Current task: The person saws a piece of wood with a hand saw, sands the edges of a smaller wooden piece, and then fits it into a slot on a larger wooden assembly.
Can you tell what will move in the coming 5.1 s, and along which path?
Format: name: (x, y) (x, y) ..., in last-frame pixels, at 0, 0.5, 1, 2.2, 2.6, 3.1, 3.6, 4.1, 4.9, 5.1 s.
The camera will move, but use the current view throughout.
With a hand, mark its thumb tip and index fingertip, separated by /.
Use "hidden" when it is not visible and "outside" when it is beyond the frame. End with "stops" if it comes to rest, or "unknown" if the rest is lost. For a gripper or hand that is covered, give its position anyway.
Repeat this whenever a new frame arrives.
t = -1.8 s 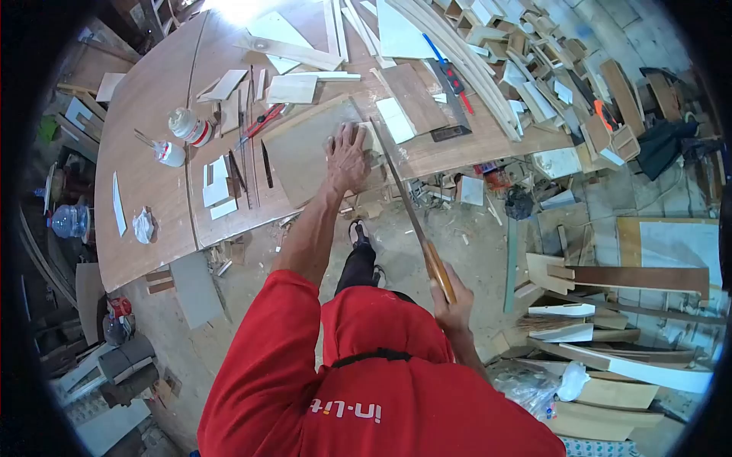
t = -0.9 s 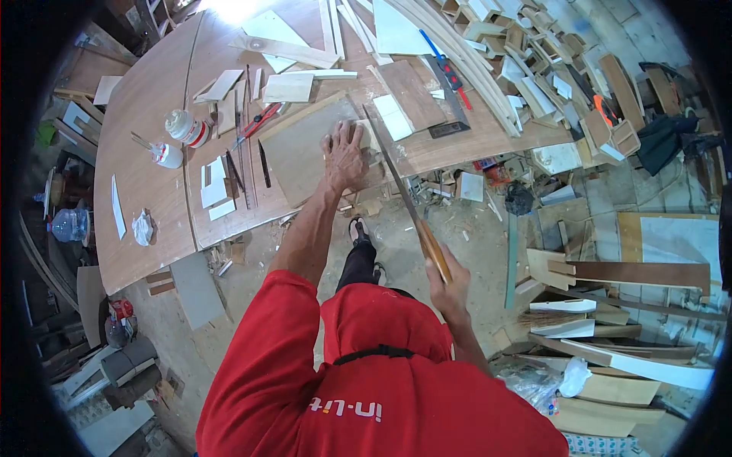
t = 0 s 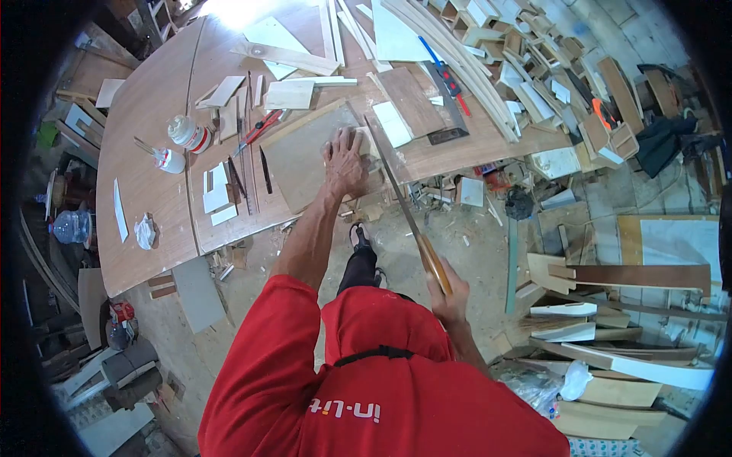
hand saw with wooden handle: (409, 215) (413, 226) (414, 223) (408, 213) (401, 194) (404, 200) (407, 207) (412, 215) (397, 179) (411, 214)
right hand: (434, 279)/(437, 257) (434, 287)/(440, 266) (436, 283)/(440, 262) (432, 276)/(436, 255) (426, 258)/(430, 237) (427, 263)/(430, 245) (428, 265)/(433, 246) (433, 275)/(437, 257) (420, 232)/(422, 215) (435, 277)/(438, 257)

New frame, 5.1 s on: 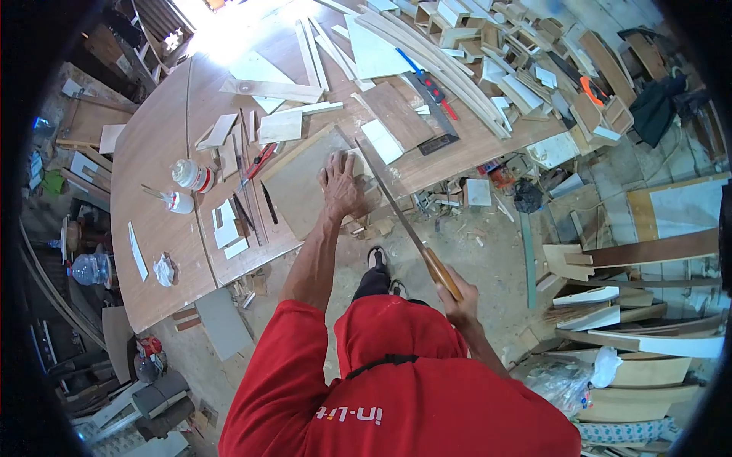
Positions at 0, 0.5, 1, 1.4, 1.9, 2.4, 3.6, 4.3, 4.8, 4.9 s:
hand saw with wooden handle: (409, 227) (400, 199) (417, 173) (414, 157) (402, 148) (407, 146) (395, 172) (393, 201) (394, 208) (394, 209)
left hand: (362, 181)/(350, 154) (363, 180)/(350, 154) (358, 150)/(353, 133) (350, 137)/(360, 126) (353, 130)/(352, 111) (343, 163)/(353, 150) (355, 182)/(349, 153) (355, 183)/(351, 146) stops
right hand: (440, 285)/(441, 265) (430, 253)/(433, 232) (439, 237)/(445, 221) (432, 220)/(439, 204) (421, 202)/(429, 187) (425, 200)/(430, 187) (419, 226)/(425, 209) (421, 260)/(426, 239) (418, 265)/(424, 245) (419, 267)/(424, 246)

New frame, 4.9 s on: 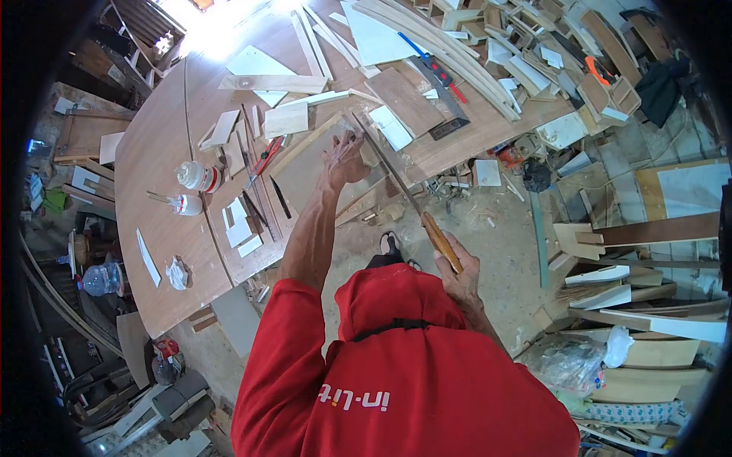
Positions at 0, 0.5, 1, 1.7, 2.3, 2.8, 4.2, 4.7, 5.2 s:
hand saw with wooden handle: (411, 198) (412, 199) (408, 194) (414, 201) (415, 204) (413, 202) (408, 201) (408, 200) (400, 182)
left hand: (368, 172)/(361, 132) (369, 171)/(362, 131) (369, 170)/(362, 132) (368, 169)/(356, 131) (365, 158)/(357, 137) (361, 138)/(354, 134) stops
right hand: (438, 255)/(442, 234) (439, 256)/(444, 233) (438, 248)/(442, 226) (441, 258)/(444, 235) (441, 261)/(446, 238) (439, 264)/(445, 241) (437, 260)/(439, 237) (438, 256)/(440, 233) (429, 238)/(434, 217)

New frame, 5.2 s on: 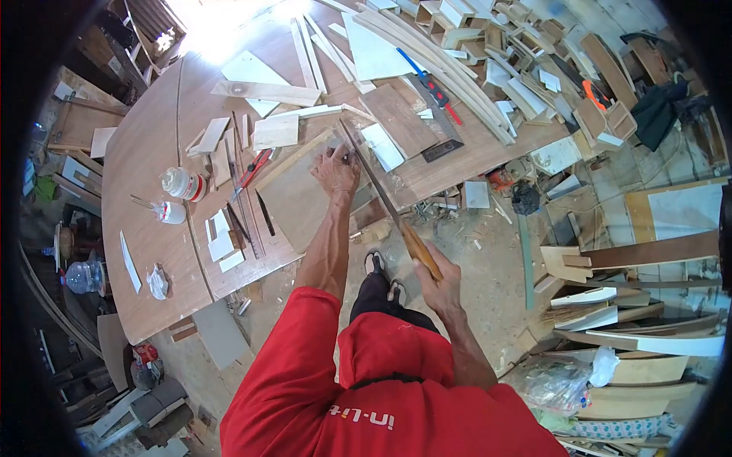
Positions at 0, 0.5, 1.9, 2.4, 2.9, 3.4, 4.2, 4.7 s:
hand saw with wooden handle: (390, 206) (393, 209) (403, 225) (403, 225) (401, 227) (400, 229) (408, 207) (407, 220)
left hand: (352, 156)/(348, 150) (351, 157)/(347, 151) (354, 153)/(346, 153) (353, 153)/(348, 152) (353, 159)/(348, 153) (353, 160)/(348, 152) (361, 189)/(347, 158) (362, 190)/(349, 155)
right hand: (417, 264)/(423, 242) (425, 270)/(429, 246) (430, 287)/(438, 262) (431, 283)/(434, 256) (428, 285)/(432, 259) (425, 285)/(430, 261) (438, 272)/(445, 245) (439, 277)/(443, 253)

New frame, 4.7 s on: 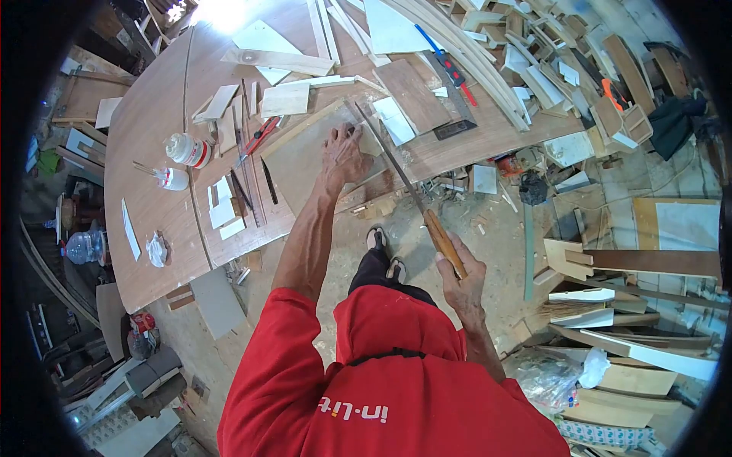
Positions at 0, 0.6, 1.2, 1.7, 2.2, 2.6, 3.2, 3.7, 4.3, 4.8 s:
hand saw with wooden handle: (414, 195) (416, 200) (410, 197) (417, 204) (412, 201) (417, 210) (417, 210) (408, 197) (410, 193) (416, 207)
left hand: (370, 163)/(359, 126) (369, 160)/(364, 136) stops

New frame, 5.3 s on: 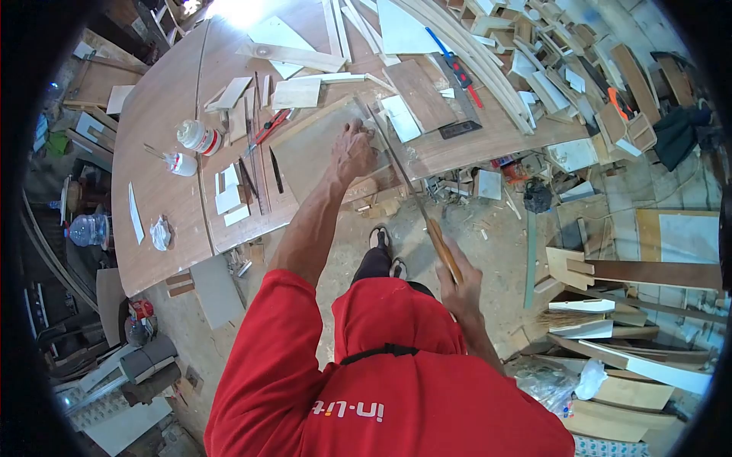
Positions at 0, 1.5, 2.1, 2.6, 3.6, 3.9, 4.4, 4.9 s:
hand saw with wooden handle: (420, 202) (461, 190) (440, 198) (428, 206) (427, 210) (424, 211) (422, 210) (421, 203)
left hand: (372, 153)/(372, 131) (360, 130)/(360, 114) (365, 133)/(361, 116) (372, 141)/(366, 120) (360, 144)/(354, 114) (355, 148)/(350, 119) (374, 135)/(366, 122) (371, 138)/(364, 125)
right hand: (443, 262)/(449, 233) (473, 261)/(483, 236) (459, 266)/(468, 241) (449, 269)/(456, 247) (451, 268)/(455, 246) (448, 269)/(452, 247) (442, 272)/(448, 248) (441, 270)/(448, 246)

